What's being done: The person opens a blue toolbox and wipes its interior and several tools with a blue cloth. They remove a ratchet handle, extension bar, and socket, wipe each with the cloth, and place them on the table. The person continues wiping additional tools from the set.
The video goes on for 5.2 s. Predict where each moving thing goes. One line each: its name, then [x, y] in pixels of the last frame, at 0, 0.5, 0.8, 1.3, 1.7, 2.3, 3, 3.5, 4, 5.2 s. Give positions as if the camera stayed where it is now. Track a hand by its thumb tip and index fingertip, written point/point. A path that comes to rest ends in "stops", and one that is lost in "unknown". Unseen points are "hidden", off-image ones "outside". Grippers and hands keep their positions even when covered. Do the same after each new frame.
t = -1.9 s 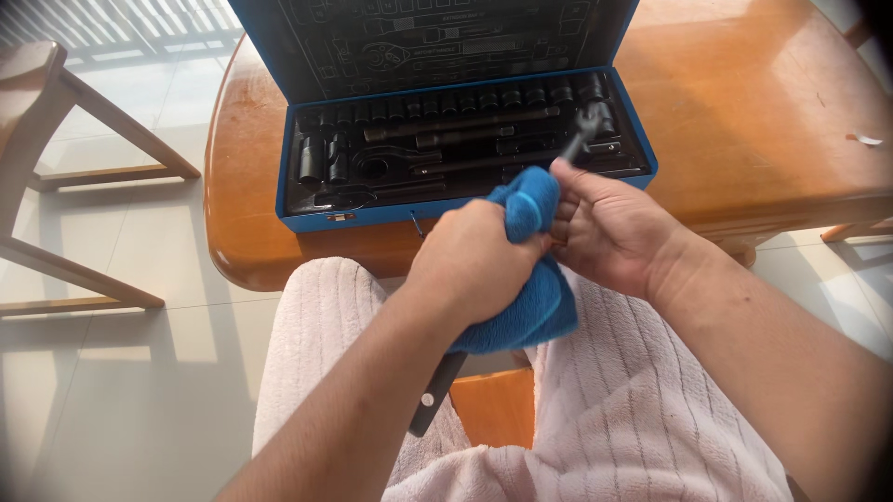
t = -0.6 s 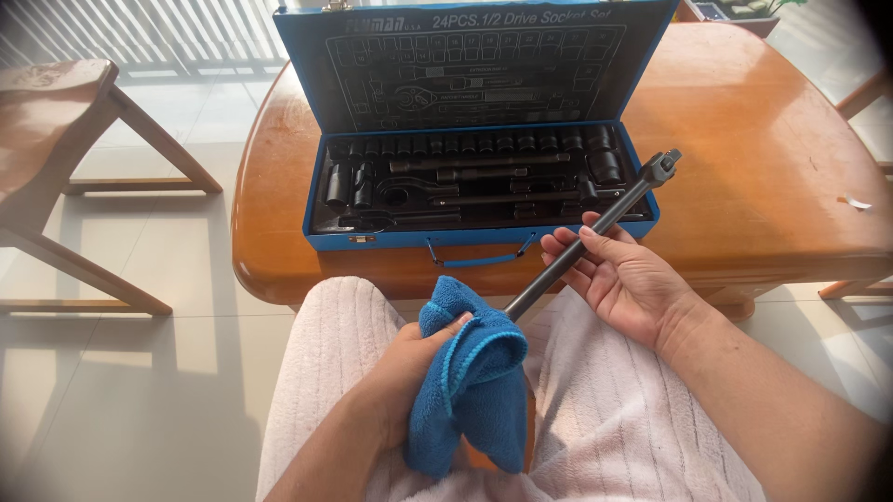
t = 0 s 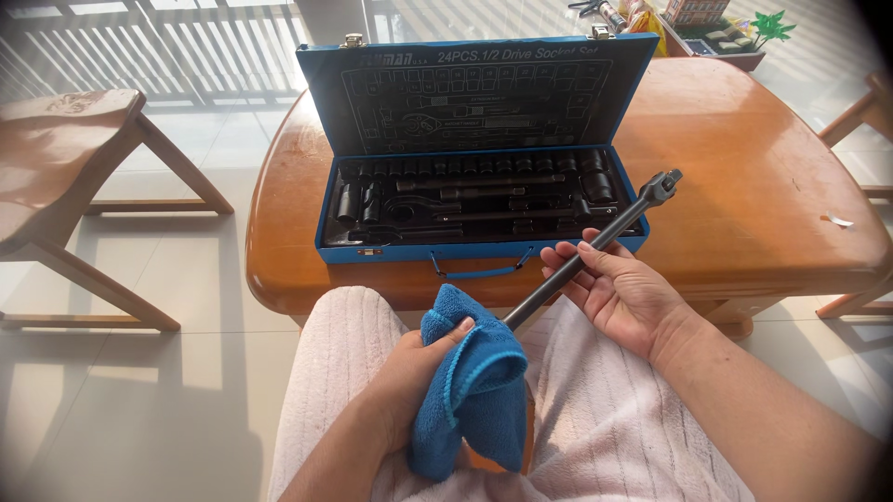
blue microfiber cloth: [472, 379] [472, 377] [473, 374] [497, 253] [482, 325] [535, 298] [445, 167] [440, 229] [443, 250] [447, 272]
long black breaker bar with swivel head: [551, 286] [558, 281] [558, 276] [590, 198] [578, 177] [596, 149] [546, 271] [523, 298] [526, 316] [553, 302]
left hand: [474, 322]/[480, 355] [472, 324]/[475, 356] [478, 316]/[481, 352] [505, 265]/[491, 264] [452, 253]/[473, 283] [536, 265]/[541, 268] [440, 124]/[428, 124] [434, 220]/[421, 217] [449, 248]/[431, 237] [427, 200]/[446, 223]
right hand: [583, 243]/[582, 233] [588, 240]/[586, 228] [588, 235]/[587, 225] [597, 171]/[598, 167] [575, 128]/[562, 128] [619, 45]/[613, 61] [477, 217]/[468, 232] [498, 295]/[516, 325] [503, 312]/[521, 349] [523, 304]/[536, 331]

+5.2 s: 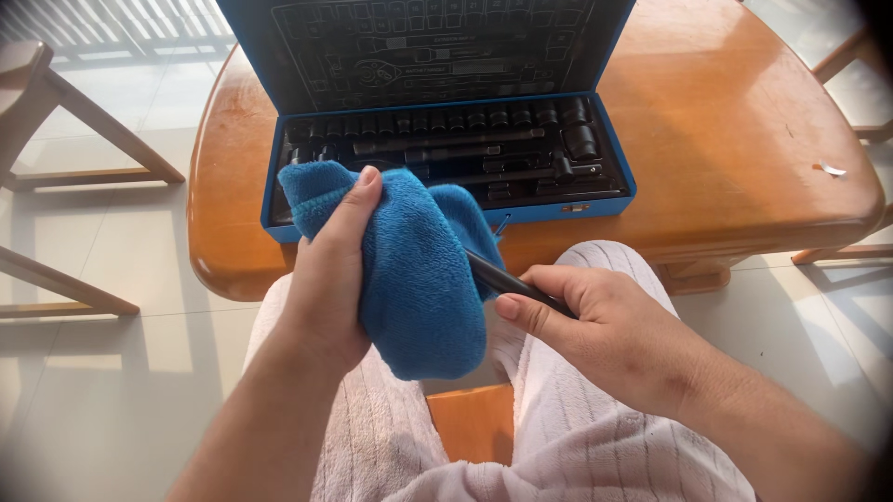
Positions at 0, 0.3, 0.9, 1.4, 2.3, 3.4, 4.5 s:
blue microfiber cloth: [412, 265] [406, 287] [431, 196] [392, 312] [455, 235] [467, 216] [610, 280]
long black breaker bar with swivel head: [537, 298] [517, 301] [539, 296] [537, 327] [559, 362] [431, 225] hidden
left hand: [382, 179]/[409, 204] [393, 203]/[426, 219] [417, 179]/[425, 180] [387, 209]/[421, 258] [399, 165]/[423, 188] [491, 181]/[489, 202] [653, 235]/[630, 260]
right hand: [503, 301]/[518, 327] [488, 305]/[479, 320] [497, 307]/[495, 324] [495, 336]/[513, 361] [496, 282]/[508, 332] [521, 270]/[509, 280] [692, 107]/[662, 125]

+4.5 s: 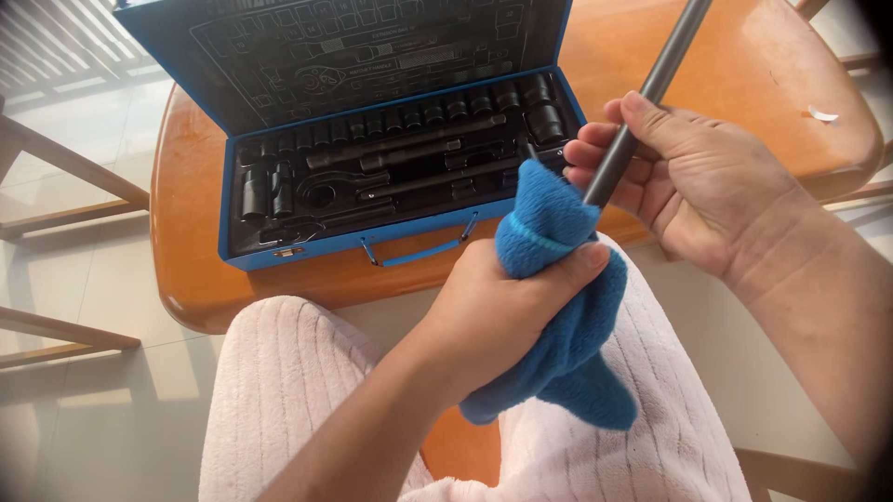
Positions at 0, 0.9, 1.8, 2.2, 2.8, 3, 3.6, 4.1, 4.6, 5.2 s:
blue microfiber cloth: [561, 300] [426, 239] [399, 284] [398, 287] [403, 289] [397, 293] [340, 224] [264, 185] [289, 221] [434, 347]
long black breaker bar with swivel head: [621, 146] [663, 95] [608, 119] [625, 113] stops
black sliding T-handle bar: [463, 173] [463, 173] [463, 173] [463, 173] [463, 173] [469, 169] [437, 88] [349, 323] [387, 295] [427, 191]
left hand: [597, 250]/[585, 272] [413, 179]/[417, 204] [376, 242]/[389, 262] [374, 247]/[390, 269] [376, 249]/[390, 266] [369, 252]/[390, 269] [285, 194]/[326, 195] [162, 118]/[223, 123] [278, 179]/[278, 210] [426, 267]/[446, 287]
right hand: [634, 95]/[607, 116] [651, 94]/[658, 83] [597, 133]/[617, 108] [611, 128]/[624, 108] [474, 176]/[480, 154] [462, 187]/[465, 163] [419, 105]/[420, 89] [342, 286]/[338, 313] [398, 308]/[413, 332] [445, 207]/[465, 140]

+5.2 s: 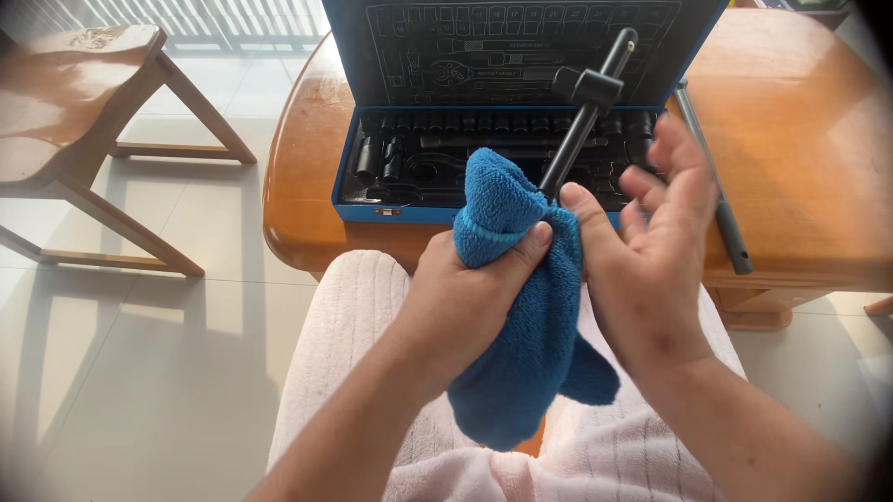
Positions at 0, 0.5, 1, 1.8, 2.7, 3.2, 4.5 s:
blue microfiber cloth: [527, 307] [468, 347] [518, 218] [407, 180] [486, 180] [494, 210] [486, 230]
black sliding T-handle bar: [555, 174] [603, 183] [513, 231] [550, 247] [541, 264] [552, 296] [541, 297]
left hand: [542, 235]/[545, 262] [480, 277]/[485, 284] [513, 185]/[501, 204] [350, 96]/[429, 100] [461, 115]/[469, 136] [496, 146]/[486, 169] [466, 164]/[485, 185]
right hand: [575, 186]/[600, 139] [598, 166]/[578, 178] [535, 263]/[521, 258] [570, 242]/[530, 264] [535, 262]/[506, 283] [545, 259]/[545, 309] [532, 251]/[531, 311]

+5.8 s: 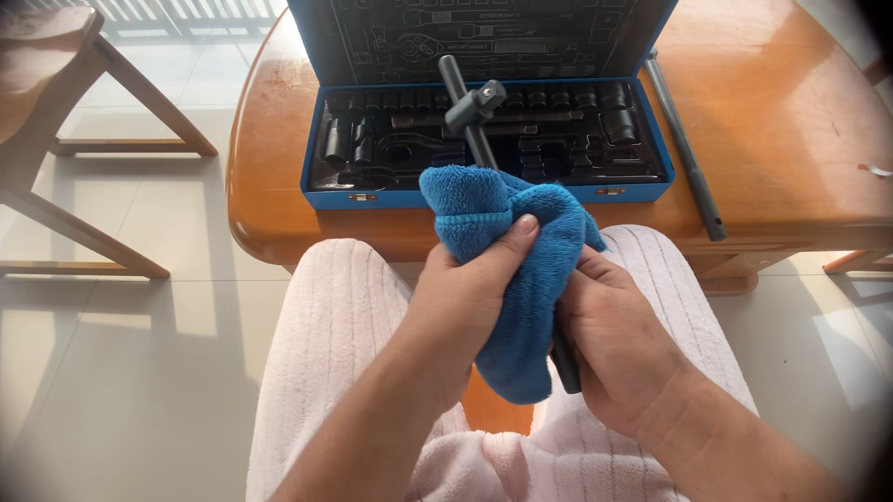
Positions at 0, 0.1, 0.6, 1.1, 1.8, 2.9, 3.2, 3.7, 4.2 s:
blue microfiber cloth: [519, 265] [500, 256] [529, 335] [526, 478] [497, 407] [447, 373] [538, 362] [546, 320] [495, 246]
black sliding T-handle bar: [508, 223] [492, 221] [521, 273] [564, 313] [539, 273] [607, 256] [521, 328] [581, 265] [594, 143]
left hand: [529, 208]/[527, 231] [519, 219]/[518, 235] [536, 273]/[543, 289] [530, 393]/[554, 385] [457, 327]/[482, 340] [407, 291]/[430, 285] [554, 296]/[555, 295] [543, 237]/[557, 256] [465, 163]/[470, 184]
right hand: [541, 249]/[512, 258] [532, 261]/[500, 263] [560, 210]/[514, 245] [614, 226]/[559, 212] [547, 264]/[535, 211] [607, 214]/[557, 233] [540, 310]/[504, 327] [599, 278]/[542, 271] [601, 149]/[563, 139]

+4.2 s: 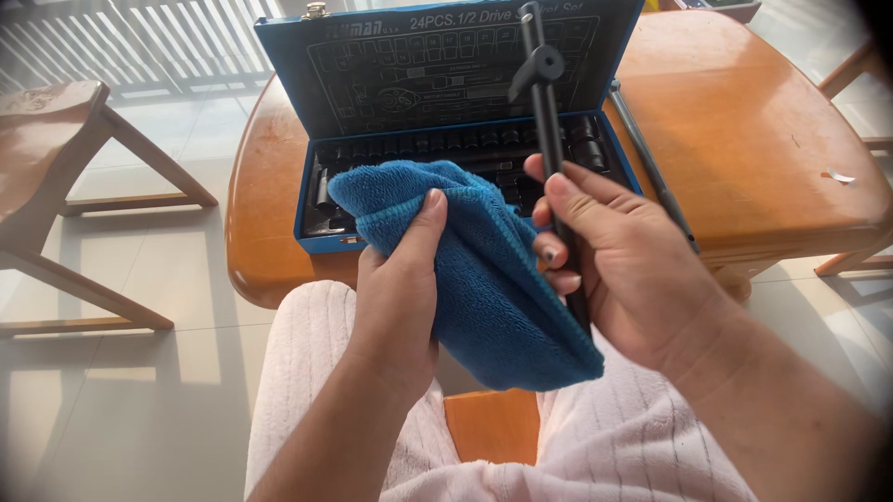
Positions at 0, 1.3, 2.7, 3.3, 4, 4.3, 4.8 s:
blue microfiber cloth: [474, 272] [429, 191] [465, 194] [478, 184] [480, 210] [483, 199] [523, 234]
black sliding T-handle bar: [555, 174] [474, 228] [510, 265] [527, 252] [515, 240] [506, 234] [503, 201]
left hand: [440, 198]/[450, 215] [408, 124]/[435, 156] [445, 112]/[467, 155] [460, 103]/[481, 142] [452, 127]/[482, 164] [470, 119]/[485, 155] [511, 161]/[505, 189]
right hand: [561, 180]/[528, 172] [479, 217]/[475, 251] [519, 251]/[500, 289] [534, 230]/[518, 287] [521, 213]/[484, 263] [516, 235]/[492, 267] [541, 265]/[516, 278]

